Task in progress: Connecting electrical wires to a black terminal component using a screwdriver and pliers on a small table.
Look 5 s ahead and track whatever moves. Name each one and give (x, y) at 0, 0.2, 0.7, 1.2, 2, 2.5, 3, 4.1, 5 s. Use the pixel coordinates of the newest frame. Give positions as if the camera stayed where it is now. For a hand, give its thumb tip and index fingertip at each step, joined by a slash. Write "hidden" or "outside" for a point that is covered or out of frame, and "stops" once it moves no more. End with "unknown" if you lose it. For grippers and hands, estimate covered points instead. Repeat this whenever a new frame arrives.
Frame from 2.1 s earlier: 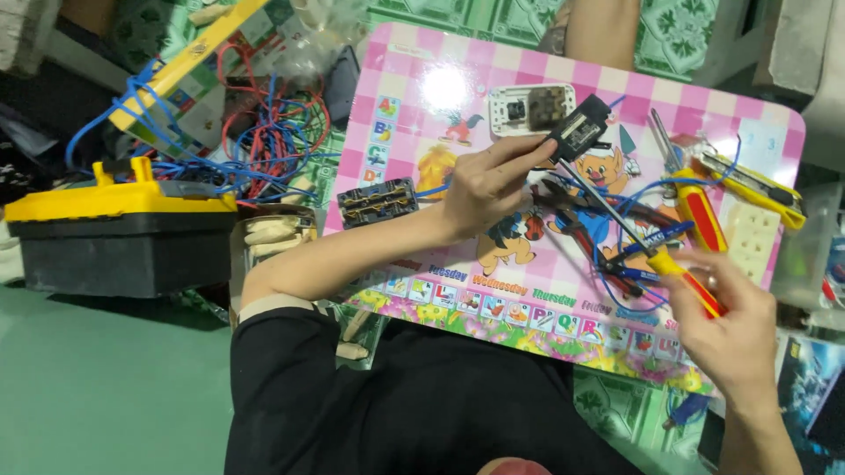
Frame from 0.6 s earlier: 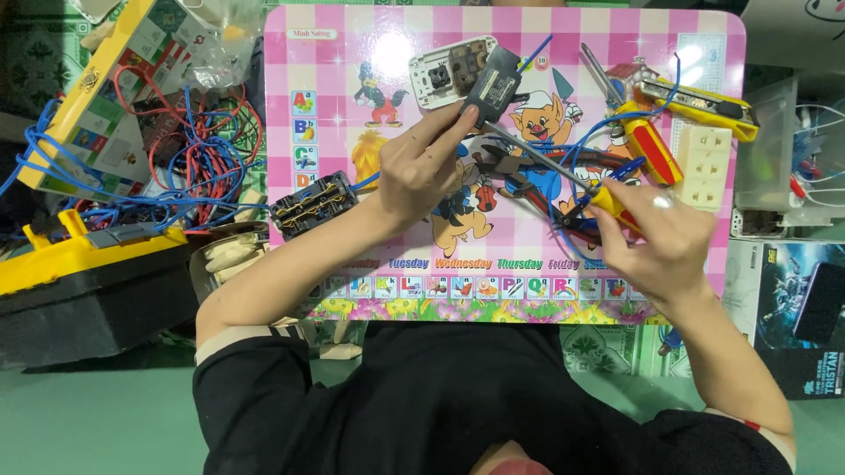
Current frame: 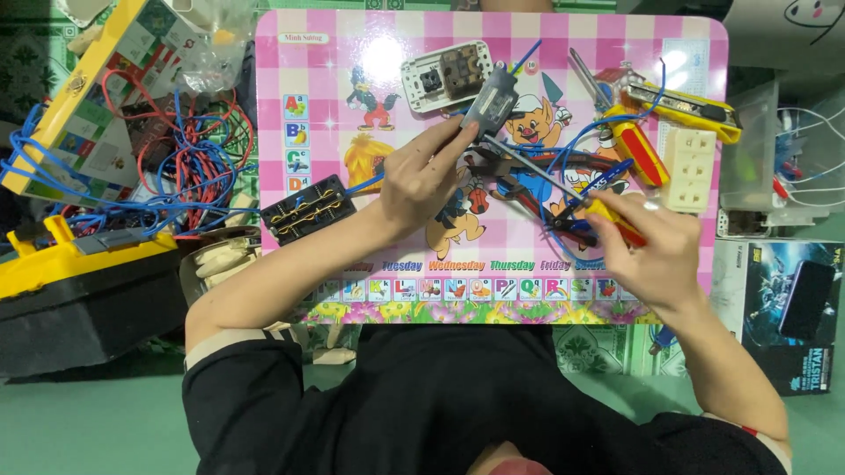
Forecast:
black terminal component (breaker): (492, 102) (494, 107) (490, 122) (489, 111) (491, 117) (468, 83) (536, 183) (561, 168) (553, 182)
long red and yellow screwdriver: (585, 202) (583, 206) (577, 207) (568, 211) (561, 224) (649, 193) (592, 172) (625, 138) (601, 138)
short blue wire pair: (364, 185) (364, 185) (364, 185) (364, 185) (364, 185) (346, 193) (525, 154) (514, 184) (518, 179)
left hand: (454, 140)/(470, 129) (463, 141)/(474, 126) (458, 145)/(480, 131) (465, 121)/(470, 108) (469, 131)/(470, 115) (446, 101)/(449, 85) (504, 165)/(519, 170) (515, 190)/(522, 171) (508, 192)/(513, 186)
right hand: (590, 216)/(595, 196) (570, 241)/(592, 200) (585, 224)/(585, 203) (577, 222)/(582, 203) (565, 242)/(572, 219) (643, 204)/(636, 190) (529, 194)/(546, 158) (577, 157)/(588, 142) (569, 158)/(569, 154)

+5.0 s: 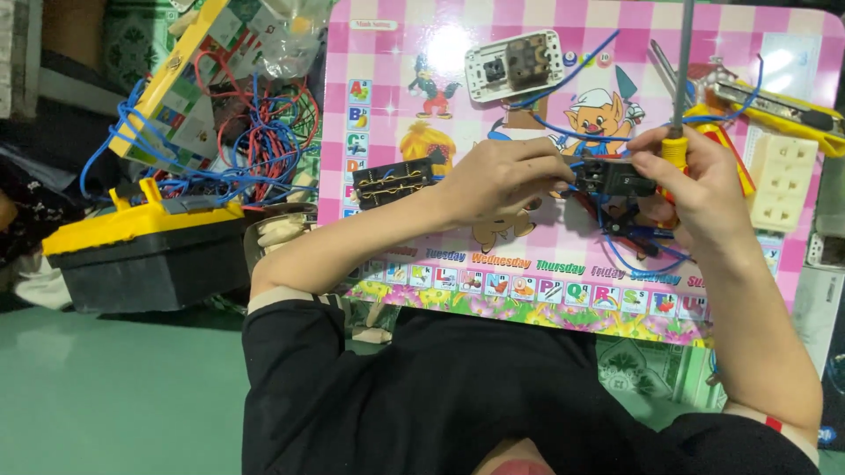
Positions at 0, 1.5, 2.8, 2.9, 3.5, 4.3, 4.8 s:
black terminal component (breaker): (615, 178) (607, 186) (604, 175) (603, 174) (584, 194) (539, 53) (547, 56)
long red and yellow screwdriver: (676, 135) (669, 139) (681, 135) (676, 137) (663, 144) (690, 137) (694, 160)
short blue wire pair: (576, 173) (560, 178) (438, 181) (435, 183) (520, 195) hidden hidden
left hand: (563, 184)/(570, 178) (562, 190)/(550, 184) (558, 178)/(554, 171) (559, 177)/(555, 177) (555, 205)/(606, 169) (523, 106)/(525, 35) (523, 111)/(536, 42)
right hand: (636, 154)/(636, 150) (632, 159)/(628, 149) (628, 153)/(642, 150) (629, 154)/(637, 153) (611, 177)/(625, 153) (719, 144)/(717, 144) (725, 175)/(716, 162)

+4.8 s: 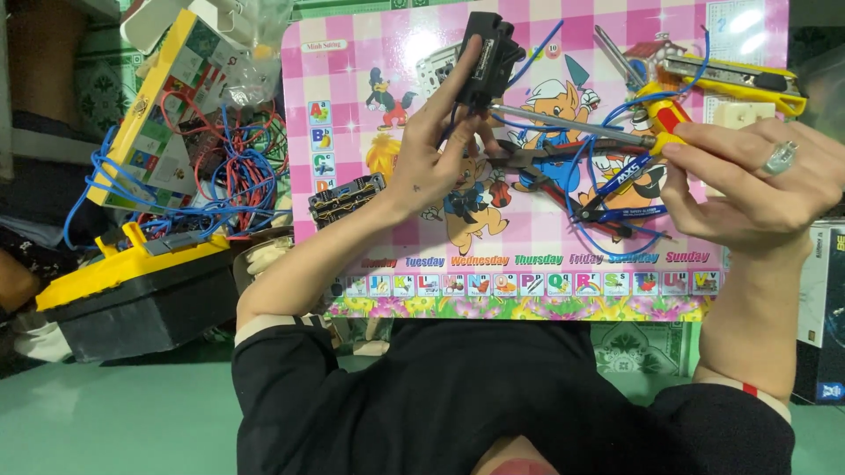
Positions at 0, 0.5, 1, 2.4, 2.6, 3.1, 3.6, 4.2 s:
black terminal component (breaker): (486, 59) (484, 65) (463, 59) (466, 51) (466, 50) (469, 53) (462, 49) (457, 49)
long red and yellow screwdriver: (647, 141) (635, 148) (607, 135) (589, 134) stops
left hand: (474, 115)/(471, 48) (477, 118)/(472, 57) (453, 119)/(449, 55) (445, 102)/(459, 45) (444, 101)/(456, 44) (443, 101)/(461, 43) (441, 100)/(455, 39) (441, 118)/(447, 46)
right hand: (679, 152)/(668, 141) (692, 157)/(647, 159) (612, 151)/(631, 131) (599, 155)/(610, 123) (597, 147)/(609, 127) (610, 141)/(609, 127) (592, 159)/(617, 109) (599, 141)/(627, 119)

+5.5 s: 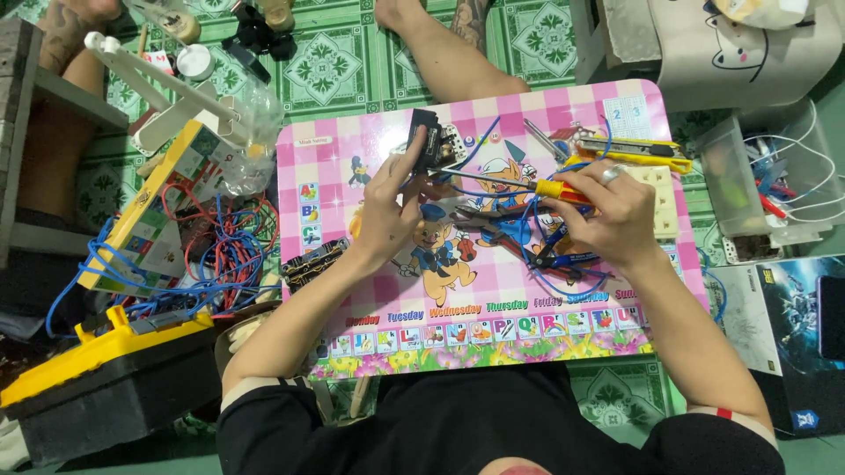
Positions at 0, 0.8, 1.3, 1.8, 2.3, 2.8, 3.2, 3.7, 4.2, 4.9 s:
black terminal component (breaker): (424, 141) (423, 144) (426, 148) (428, 157) (427, 150) (428, 150) (404, 131) (481, 207) (510, 227) (544, 213)
long red and yellow screwdriver: (533, 186) (529, 195) (530, 198) (530, 208) (529, 208) (525, 214) (553, 182) (548, 193) (541, 214) (581, 197)
black socket block with brass contacts: (314, 264) (314, 264) (314, 264) (314, 264) (314, 264) (314, 264) (314, 264) (314, 264) (327, 249) (335, 217)
short blue wire pair: hidden hidden hidden hidden (407, 194) (420, 203) (431, 210) (444, 220) (453, 236) (437, 219)
left hand: (411, 176)/(418, 134) (414, 181)/(421, 140) (414, 183)/(428, 142) (416, 189)/(438, 152) (409, 186)/(434, 153) (407, 188)/(434, 156) (413, 174)/(397, 120) (462, 226)/(469, 193) (422, 277)/(437, 228) (348, 238)/(347, 189)
right hand: (543, 195)/(555, 179) (544, 209)/(551, 193) (541, 215)/(554, 201) (544, 218)/(542, 212) (541, 223)/(550, 210) (531, 225)/(534, 215) (552, 196)/(565, 188) (519, 231)/(542, 211) (519, 238)/(530, 210) (552, 226)/(560, 191)

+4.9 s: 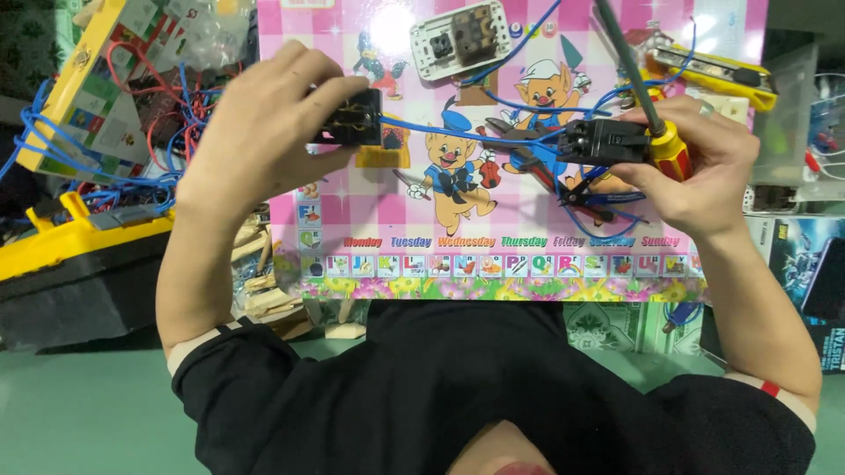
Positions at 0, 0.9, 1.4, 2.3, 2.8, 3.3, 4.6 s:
black terminal component (breaker): (602, 142) (601, 117) (604, 120) (586, 128) (579, 128) (571, 130) (499, 201)
long red and yellow screwdriver: (656, 128) (647, 108) (644, 108) (635, 121) (626, 118) (613, 121) (616, 102)
short blue wire pair: (469, 135) (512, 114) (486, 118) (530, 120) (533, 121) (528, 126) (450, 182)
left hand: (354, 146)/(357, 79) (479, 143)/(490, 105) (428, 114)/(419, 114) (523, 129)/(522, 126) (530, 128)/(529, 123) (523, 126)/(524, 123) (470, 200)/(486, 170)
right hand: (607, 160)/(631, 117) (606, 127)/(624, 88) (600, 132)/(624, 97) (600, 149)/(617, 114) (598, 147)/(611, 111) (583, 152)/(598, 112) (623, 109)/(628, 94)

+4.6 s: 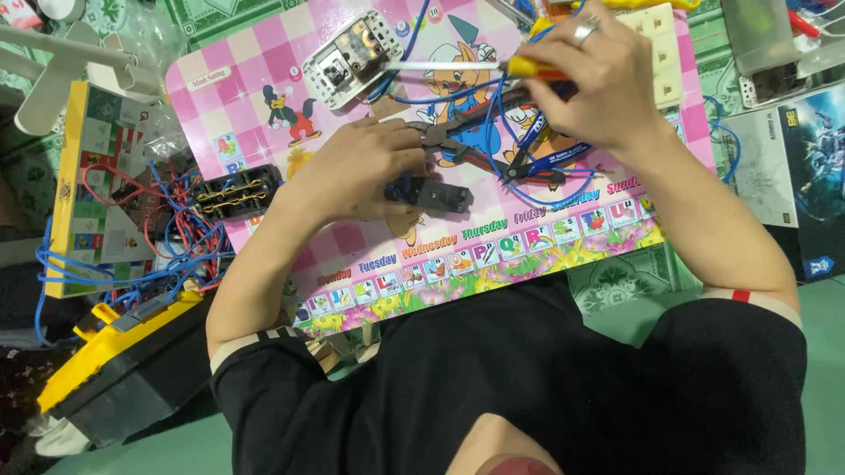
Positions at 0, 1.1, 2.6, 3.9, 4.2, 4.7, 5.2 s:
long red and yellow screwdriver: (502, 66) (455, 131) stops
long blue wire piece: (508, 86) (519, 46) (565, 15) (473, 128) (457, 167) (470, 163) (435, 168)
short blue wire pair: (400, 190) (268, 202) stops
left hand: (409, 207)/(412, 174) (410, 98)/(417, 90) (391, 87)/(397, 94) (448, 158)/(443, 95) (441, 175)/(458, 129) (348, 100)/(357, 94) (298, 60)/(301, 43)
right hand: (523, 67)/(521, 51) (553, 28)/(548, 12) outside (544, 104)/(533, 106) (509, 131)/(493, 155) (545, 111)/(561, 110) (553, 14)/outside

